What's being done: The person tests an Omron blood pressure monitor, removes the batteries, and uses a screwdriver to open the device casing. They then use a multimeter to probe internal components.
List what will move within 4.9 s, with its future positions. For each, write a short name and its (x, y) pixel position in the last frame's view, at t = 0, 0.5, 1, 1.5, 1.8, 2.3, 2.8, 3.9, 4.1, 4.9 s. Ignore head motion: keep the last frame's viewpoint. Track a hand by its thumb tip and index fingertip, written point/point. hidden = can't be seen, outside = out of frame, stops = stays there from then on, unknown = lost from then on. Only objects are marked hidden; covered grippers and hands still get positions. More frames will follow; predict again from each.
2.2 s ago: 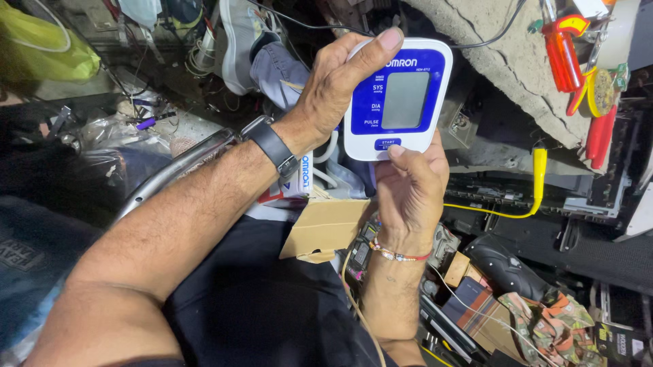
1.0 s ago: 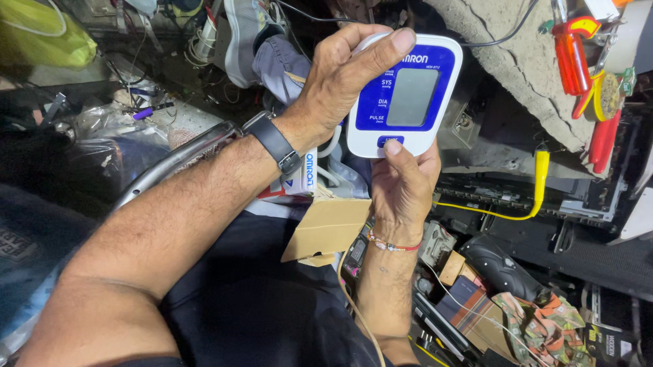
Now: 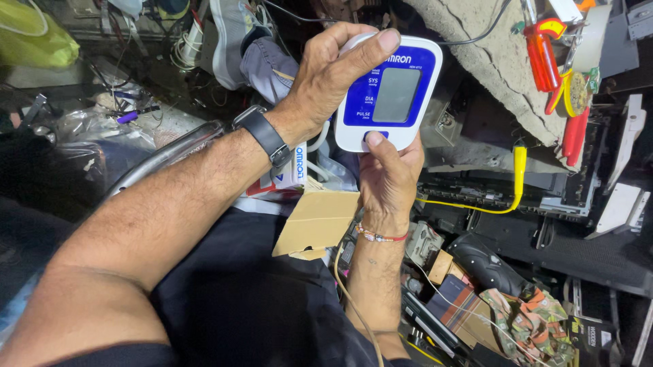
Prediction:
left hand: (385, 47)/(387, 42) (382, 47)/(387, 44) (382, 49)/(385, 46) (384, 53)/(390, 48) (387, 46)/(392, 45) (385, 17)/(379, 61) (365, 7)/(368, 76) (353, 10)/(391, 57) (365, 24)/(389, 28) (355, 11)/(389, 57)
right hand: (374, 131)/(390, 99) (376, 135)/(388, 102) (376, 142)/(388, 110) (376, 143)/(388, 110) (377, 141)/(386, 113) (383, 149)/(401, 104) (378, 149)/(398, 107) (374, 143)/(400, 107) (378, 150)/(402, 109) (375, 150)/(398, 110)

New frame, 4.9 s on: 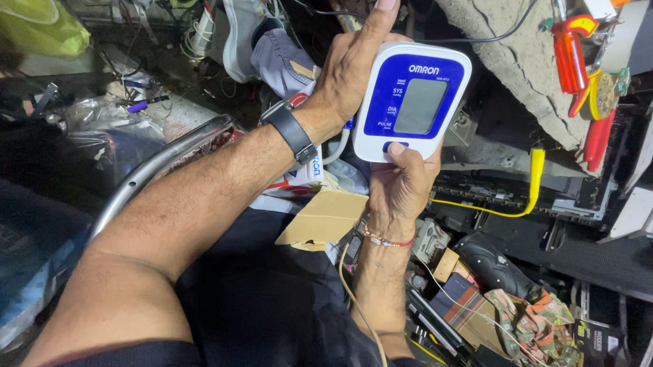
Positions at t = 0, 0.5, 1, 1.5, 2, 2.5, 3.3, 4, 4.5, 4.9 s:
white and blue Omron blood pressure monitor: (412, 103) (417, 107) (413, 104) (413, 97) (413, 89) (418, 88) (416, 95) stops
left hand: (386, 2)/(413, 52) (420, 38)/(417, 74) (426, 51)/(420, 59) (416, 44)/(414, 47) (415, 24)/(410, 35) (415, 36)/(411, 47) (418, 49)/(412, 44) (417, 46)/(415, 45) (418, 51)/(415, 49) (425, 49)/(417, 46)
right hand: (395, 147)/(420, 106) (399, 149)/(422, 111) (397, 147)/(419, 105) (397, 141)/(414, 105) (402, 136)/(413, 106) (408, 136)/(422, 106) (416, 136)/(417, 112) (419, 136)/(418, 132) (404, 141)/(414, 110) (403, 140)/(413, 110)

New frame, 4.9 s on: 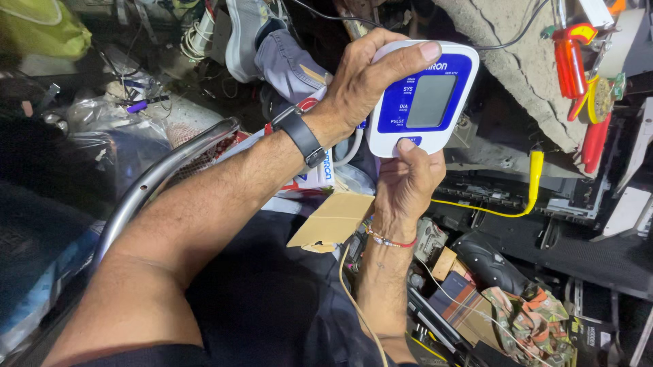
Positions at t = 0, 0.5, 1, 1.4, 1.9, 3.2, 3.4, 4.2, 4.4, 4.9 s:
left hand: (431, 55)/(421, 51) (429, 46)/(419, 52) (437, 54)/(421, 62) (441, 55)/(428, 72) (436, 52)/(427, 70) (437, 61)/(422, 68) stops

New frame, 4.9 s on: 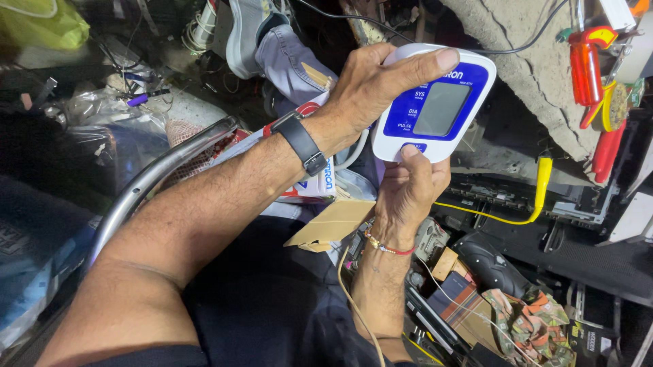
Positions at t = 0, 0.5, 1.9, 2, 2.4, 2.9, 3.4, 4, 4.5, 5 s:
left hand: (447, 65)/(429, 76) (443, 60)/(420, 80) (443, 60)/(421, 80) (443, 59)/(422, 79) (442, 61)/(418, 78) (442, 59)/(423, 79) (445, 59)/(421, 79) (442, 58)/(420, 78) (441, 58)/(424, 78) (437, 54)/(422, 78)

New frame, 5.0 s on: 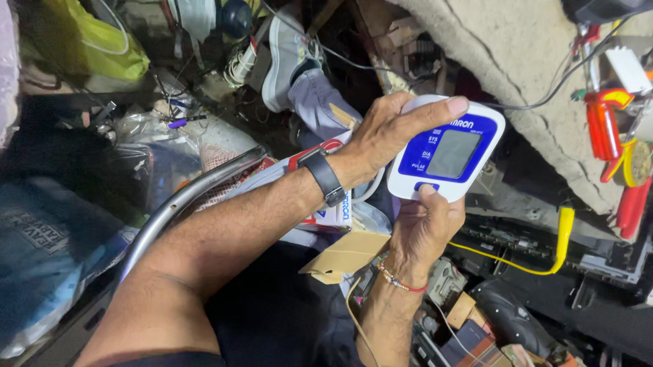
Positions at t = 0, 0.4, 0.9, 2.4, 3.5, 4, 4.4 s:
left hand: (458, 106)/(443, 123) (456, 114)/(436, 131) (457, 119)/(439, 130) (459, 121)/(450, 143) (464, 115)/(453, 133) (461, 112)/(447, 130) (461, 113)/(444, 130)

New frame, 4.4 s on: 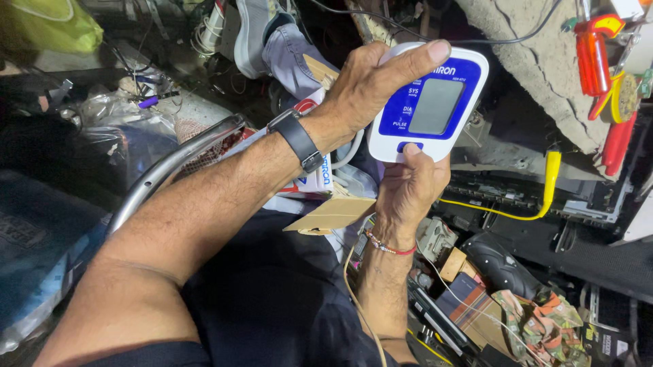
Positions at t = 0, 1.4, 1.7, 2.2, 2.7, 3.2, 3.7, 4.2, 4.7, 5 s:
left hand: (442, 55)/(427, 80) (431, 41)/(428, 72) (428, 38)/(428, 70) (430, 49)/(426, 55) (431, 50)/(422, 54) (436, 56)/(427, 55) (438, 59)/(429, 54) (432, 64)/(430, 56) (433, 59)/(426, 50) (434, 61)/(426, 52)
right hand: (413, 147)/(423, 119) (411, 140)/(425, 113) (407, 141)/(420, 113) (408, 149)/(440, 110) (410, 154)/(436, 113) stops

